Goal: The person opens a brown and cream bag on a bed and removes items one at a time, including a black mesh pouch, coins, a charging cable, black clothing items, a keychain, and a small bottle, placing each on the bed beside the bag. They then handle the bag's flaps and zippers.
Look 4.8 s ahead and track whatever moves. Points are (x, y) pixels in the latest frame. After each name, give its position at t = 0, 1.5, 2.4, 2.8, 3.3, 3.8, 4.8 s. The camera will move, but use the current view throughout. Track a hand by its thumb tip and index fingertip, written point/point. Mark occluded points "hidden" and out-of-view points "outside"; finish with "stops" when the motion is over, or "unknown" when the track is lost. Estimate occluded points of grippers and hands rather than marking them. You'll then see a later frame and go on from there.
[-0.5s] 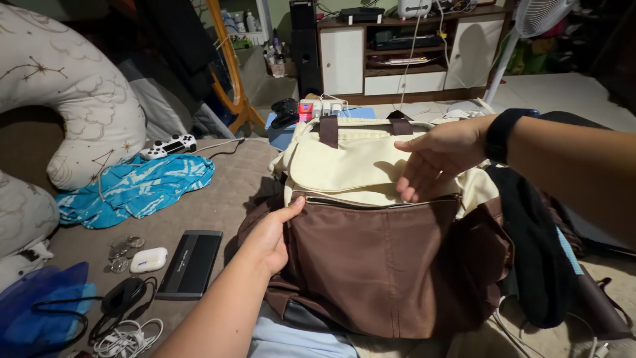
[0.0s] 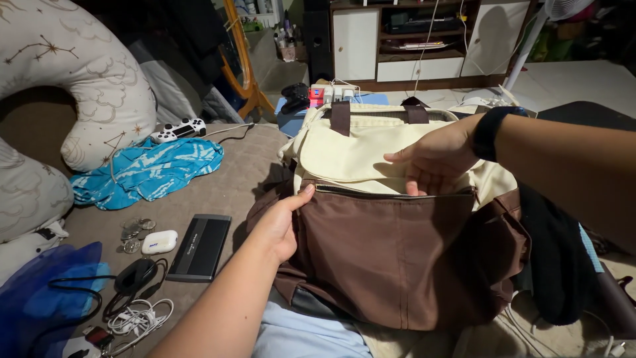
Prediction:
brown and cream bag: (393, 214) (390, 214) (408, 216) (411, 222) (411, 220) (410, 220) (406, 222)
small clear glass bottle with beige cap: hidden hidden (408, 277) (408, 277) (408, 277) (413, 265) (423, 238)
left hand: (312, 187)/(318, 188) (313, 205)/(319, 205) (406, 169)/(379, 179) (436, 232)/(433, 224) (423, 280)/(401, 253) (411, 276)/(412, 249) (428, 212)/(420, 200)
right hand: (384, 159)/(417, 195) (406, 304)/(430, 306) outside/(448, 331) outside/(452, 333) (397, 356)/(442, 333) outside/(444, 339) (397, 357)/(432, 332)

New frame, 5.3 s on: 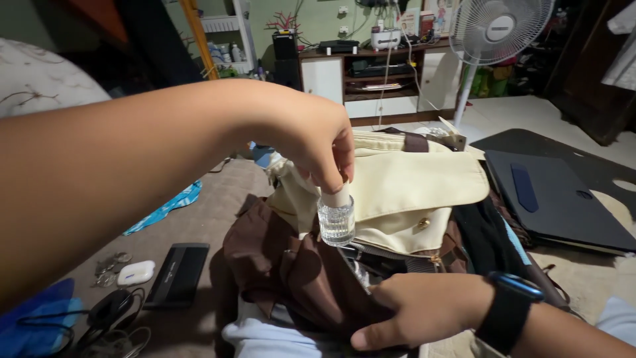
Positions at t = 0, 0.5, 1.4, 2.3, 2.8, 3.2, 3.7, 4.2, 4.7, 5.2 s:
small clear glass bottle with beige cap: (336, 217) (154, 265) (118, 243) (133, 239) stops
left hand: (340, 196)/(340, 183) (183, 225)/(192, 213) (121, 224)/(124, 221) (150, 214)/(154, 196) (336, 191)/(341, 193) (350, 244)/(349, 236) (342, 264)/(343, 239) (345, 254)/(348, 238) (348, 257)/(352, 243) (356, 288)/(354, 264)
right hand: (356, 340)/(401, 327) (377, 323)/(400, 316) (377, 313)/(408, 300) (376, 315)/(415, 305) (363, 355)/(384, 319) outside/(389, 324) outside/(388, 320) outside/(379, 309) (362, 357)/(389, 319) (358, 352)/(390, 332)

